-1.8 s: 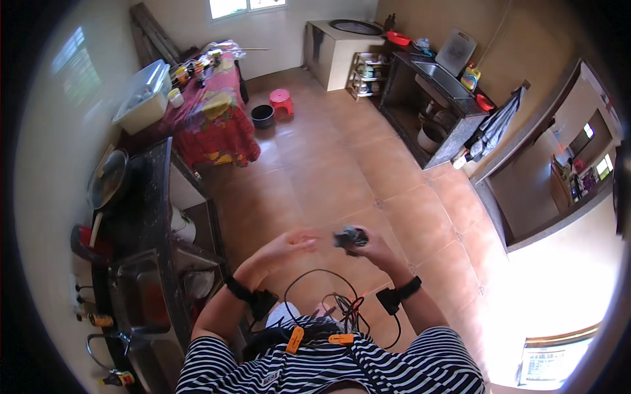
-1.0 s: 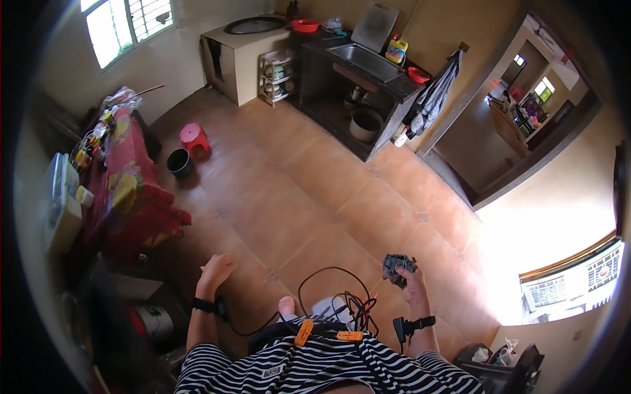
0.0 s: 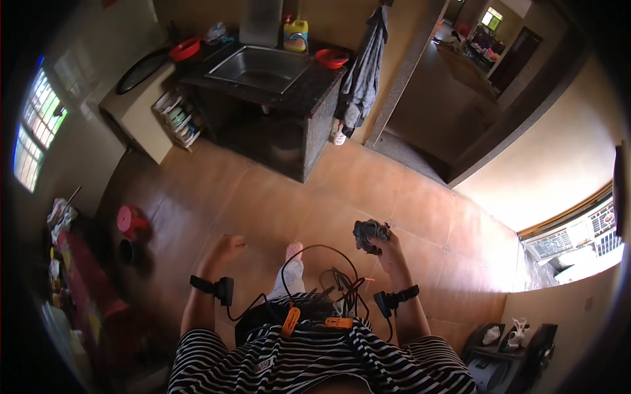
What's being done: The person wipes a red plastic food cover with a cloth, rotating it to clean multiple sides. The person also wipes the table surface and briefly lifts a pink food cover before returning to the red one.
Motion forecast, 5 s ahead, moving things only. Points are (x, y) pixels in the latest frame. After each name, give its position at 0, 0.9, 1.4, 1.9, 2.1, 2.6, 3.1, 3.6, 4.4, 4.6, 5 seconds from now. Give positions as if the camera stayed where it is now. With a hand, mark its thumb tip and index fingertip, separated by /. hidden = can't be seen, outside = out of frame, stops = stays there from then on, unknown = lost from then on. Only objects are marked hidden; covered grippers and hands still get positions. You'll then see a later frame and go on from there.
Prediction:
gray cleaning cloth: (371, 235) (436, 169) (437, 158) (437, 136) (439, 134) (450, 148) (480, 150) (488, 125) (492, 107) (489, 101) (482, 83)
red plastic basket with pink grater: (331, 58) (331, 58) (331, 58) (333, 61) (333, 62) (386, 70) (447, 84) (455, 80) (458, 78) (456, 74) (451, 61)
left hand: (244, 248)/(240, 245) (335, 126)/(335, 124) (331, 78)/(329, 86) (332, 77)/(333, 77) (328, 76)/(330, 76) (367, 76)/(367, 75) (427, 83)/(426, 87) (438, 85)/(438, 87) (448, 85)/(446, 87) (446, 78)/(444, 81) (442, 66)/(441, 69)
right hand: (370, 240)/(369, 225) (438, 169)/(436, 164) (438, 161)/(439, 156) (440, 135)/(439, 134) (440, 133)/(440, 133) (450, 148)/(451, 146) (480, 148)/(480, 148) (488, 124)/(487, 124) (492, 106)/(490, 106) (489, 100)/(487, 100) (483, 81)/(480, 83)

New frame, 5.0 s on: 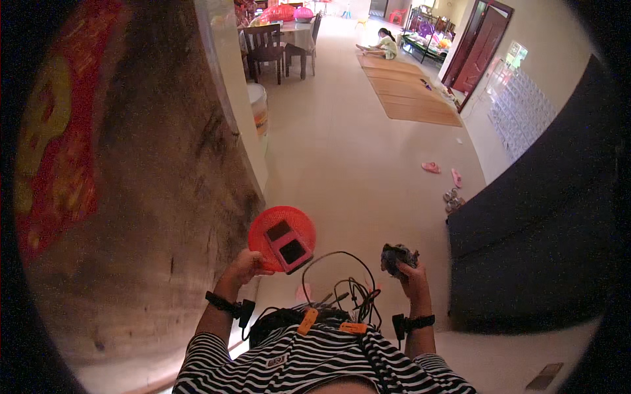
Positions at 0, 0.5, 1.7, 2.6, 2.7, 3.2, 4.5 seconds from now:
gray cleaning cloth: (398, 259) (409, 177) (368, 72) (324, 35) (323, 34) (323, 30) (315, 19)
red plastic basket with pink grater: (282, 238) (306, 147) (304, 52) (288, 22) (287, 20) (290, 14) (292, 13)
left hand: (263, 259)/(271, 253) (282, 179)/(287, 179) (293, 82)/(295, 84) (279, 45)/(281, 47) (279, 43)/(281, 45) (285, 34)/(287, 36) (285, 28)/(285, 29)
right hand: (398, 260)/(395, 253) (409, 178)/(407, 173) (370, 71)/(368, 72) (324, 35)/(322, 35) (323, 34)/(322, 34) (323, 28)/(324, 30) (315, 19)/(315, 20)

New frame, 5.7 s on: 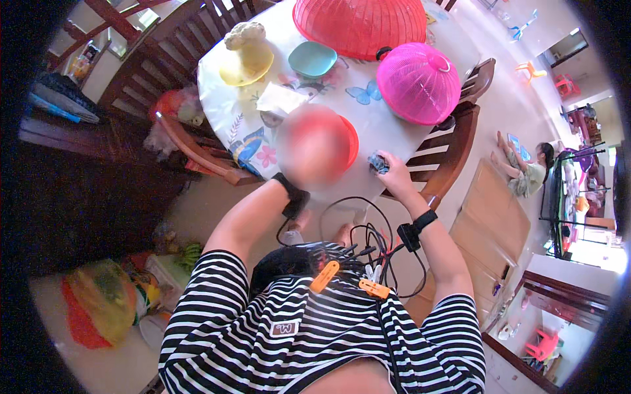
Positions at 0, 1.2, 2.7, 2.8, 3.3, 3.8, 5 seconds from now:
gray cleaning cloth: (379, 164) (362, 181) (241, 136) (243, 132) (294, 185) (213, 162) (231, 173)
red plastic basket with pink grater: (328, 144) (344, 136) stops
left hand: (334, 151)/(322, 125) (298, 190)/(294, 187) (249, 129)/(239, 121) (254, 132)/(245, 124) (292, 187)/(285, 177) (212, 171)/(200, 160) (231, 188)/(235, 178)
right hand: (378, 170)/(379, 151) (372, 176)/(364, 165) (393, 165)/(392, 168) (395, 173)/(394, 172) (388, 177)/(385, 176) (390, 177)/(387, 173) (399, 174)/(400, 174)

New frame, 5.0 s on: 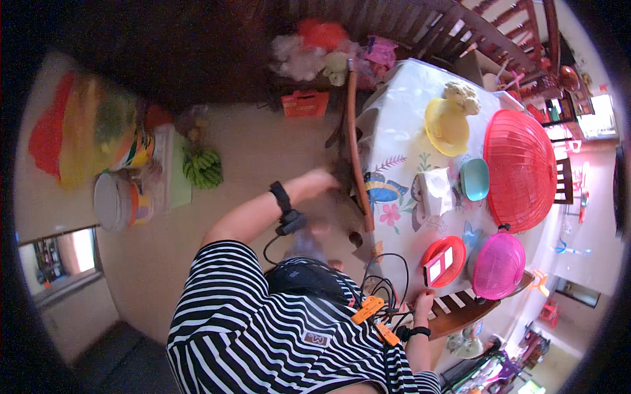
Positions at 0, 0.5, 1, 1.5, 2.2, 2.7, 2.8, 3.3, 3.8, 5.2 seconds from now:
gray cleaning cloth: (341, 177) (345, 116) (352, 220) (341, 129) (346, 198) (348, 94) (351, 114) (370, 192) (334, 64) (322, 65)
left hand: (330, 190)/(339, 185) (345, 116)/(347, 111) (354, 216)/(355, 221) (342, 127)/(344, 128) (335, 206)/(349, 197) (333, 102)/(333, 89) (341, 121)/(347, 106) (360, 208)/(369, 198) (334, 69)/(326, 52) (323, 67)/(319, 59)

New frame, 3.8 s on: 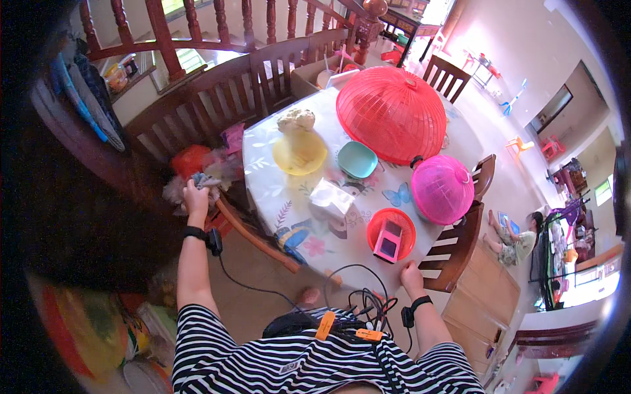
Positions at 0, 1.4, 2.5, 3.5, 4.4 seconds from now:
gray cleaning cloth: (203, 183) (197, 190) (391, 292) (449, 266) (475, 205)
left hand: (205, 187)/(193, 180) (198, 191)/(193, 187) (385, 300)/(392, 281) (441, 278)/(442, 274) (463, 262)/(460, 258)
right hand: (406, 267)/(408, 266) (404, 265)/(405, 265) (434, 310)/(433, 292) (446, 277)/(448, 266) (476, 206)/(480, 195)

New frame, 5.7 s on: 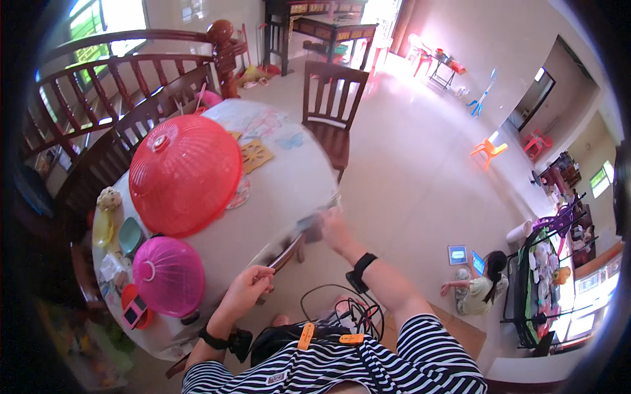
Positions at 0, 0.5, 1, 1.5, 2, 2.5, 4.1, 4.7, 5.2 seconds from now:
gray cleaning cloth: (312, 226) (373, 222) (417, 183) (433, 160) (399, 131) (325, 120) (270, 136) (297, 155) (253, 133)
left hand: (268, 279)/(272, 272) (341, 240)/(341, 234) (369, 178)/(367, 178) (369, 157)/(366, 158) (345, 178)/(339, 180) (309, 204)/(301, 209) (319, 201)/(311, 207) (315, 206)/(307, 211) (324, 203)/(316, 209)
right hand: (322, 222)/(318, 213) (374, 220)/(369, 213) (421, 179)/(417, 176) (435, 155)/(432, 155) (398, 123)/(395, 126) (326, 117)/(320, 118) (272, 131)/(266, 129) (294, 149)/(287, 151) (242, 130)/(240, 129)

